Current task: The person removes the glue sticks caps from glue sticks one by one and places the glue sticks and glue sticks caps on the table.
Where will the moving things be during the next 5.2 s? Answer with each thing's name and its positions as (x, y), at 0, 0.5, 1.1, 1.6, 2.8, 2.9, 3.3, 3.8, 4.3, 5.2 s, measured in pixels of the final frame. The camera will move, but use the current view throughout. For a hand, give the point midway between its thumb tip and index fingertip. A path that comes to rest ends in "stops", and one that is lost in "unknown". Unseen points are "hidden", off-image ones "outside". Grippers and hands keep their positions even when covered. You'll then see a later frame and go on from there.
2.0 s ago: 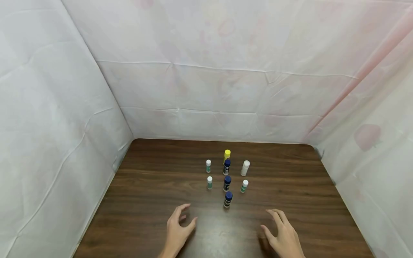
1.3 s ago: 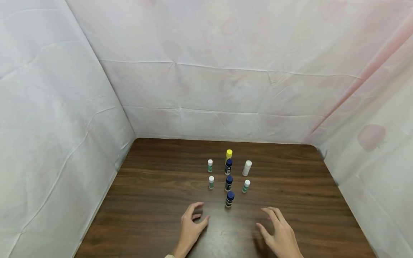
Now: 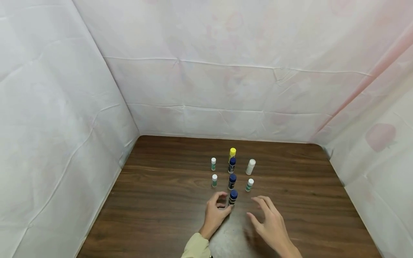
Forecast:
dark blue glue stick: (232, 201) (232, 200) (231, 201) (228, 201) (226, 200) (226, 200) (225, 200) (223, 201) stops
dark blue glue stick cap: (234, 194) (234, 194) (234, 195) (234, 196) (237, 200) (237, 200) (236, 202) (235, 202) (234, 206) (234, 207)
right hand: (250, 209) (244, 205) (241, 202) (239, 202) (231, 202) (231, 203) (231, 204) (229, 205) (230, 208) (230, 209)

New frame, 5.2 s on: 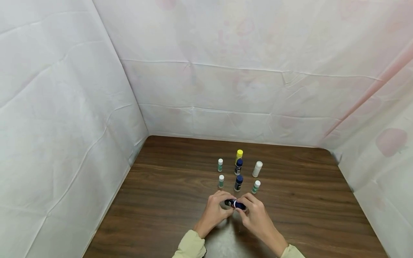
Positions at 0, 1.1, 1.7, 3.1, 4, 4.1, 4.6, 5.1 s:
dark blue glue stick: (230, 203) (215, 193) (208, 186) (197, 173) (193, 167) stops
dark blue glue stick cap: (241, 206) (248, 204) (252, 208) (268, 220) (274, 227) (275, 228) stops
left hand: (232, 205) (216, 194) (208, 187) (197, 174) (193, 169) (193, 169) (193, 171) (191, 173)
right hand: (236, 208) (243, 207) (247, 211) (264, 223) (271, 231) (272, 233) stops

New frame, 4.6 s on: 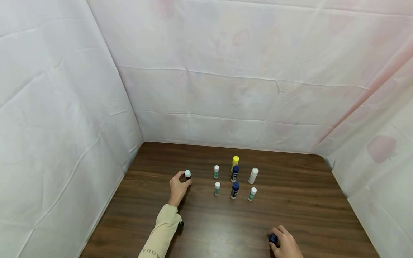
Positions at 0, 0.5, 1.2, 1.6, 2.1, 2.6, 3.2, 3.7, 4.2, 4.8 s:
left hand: (189, 178) (187, 179) (193, 187) (198, 190) (200, 192) (203, 193) (207, 191) (211, 191) (215, 190) (218, 190)
right hand: (270, 244) (269, 242) (268, 229) (267, 227) (264, 224) (259, 218) (254, 215) (248, 210) (241, 205) (238, 202)

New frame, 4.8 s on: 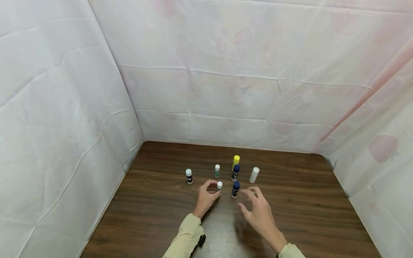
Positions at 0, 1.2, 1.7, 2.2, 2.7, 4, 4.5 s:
small green and white glue stick: (218, 189) (221, 194) (221, 196) (220, 197) (218, 197) (216, 198) (215, 198)
small white glue stick cap: (219, 185) (225, 190) (226, 194) (226, 195) (225, 196) (224, 196) (228, 195)
left hand: (218, 190) (223, 194) (223, 197) (223, 198) (222, 199) (219, 199) (215, 200)
right hand: (239, 201) (230, 195) (226, 196) (223, 197) (221, 199) (221, 199) (224, 198)

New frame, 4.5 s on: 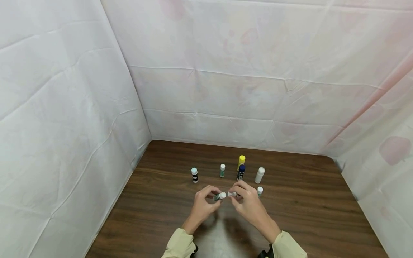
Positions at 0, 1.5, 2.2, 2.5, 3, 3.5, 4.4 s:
small green and white glue stick: (219, 196) (201, 189) (193, 189) stops
small white glue stick cap: (232, 194) (242, 197) (244, 197) (248, 198) (251, 199) (254, 202) (260, 204)
left hand: (220, 198) (200, 191) (193, 191) (192, 191) (192, 192) (195, 185) (212, 187)
right hand: (229, 197) (239, 200) (241, 201) (244, 201) (247, 203) (251, 205) (257, 208)

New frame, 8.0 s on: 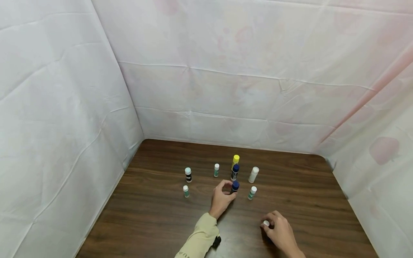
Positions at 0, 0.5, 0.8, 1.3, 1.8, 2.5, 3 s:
dark blue glue stick with cap: (235, 188) (232, 188) (231, 189) (231, 193) (232, 197) stops
left hand: (234, 191) (231, 191) (231, 192) (230, 196) (230, 200) (233, 201) (234, 201)
right hand: (262, 226) (264, 220) (265, 217) (265, 210) (261, 204) (249, 200) (239, 200)

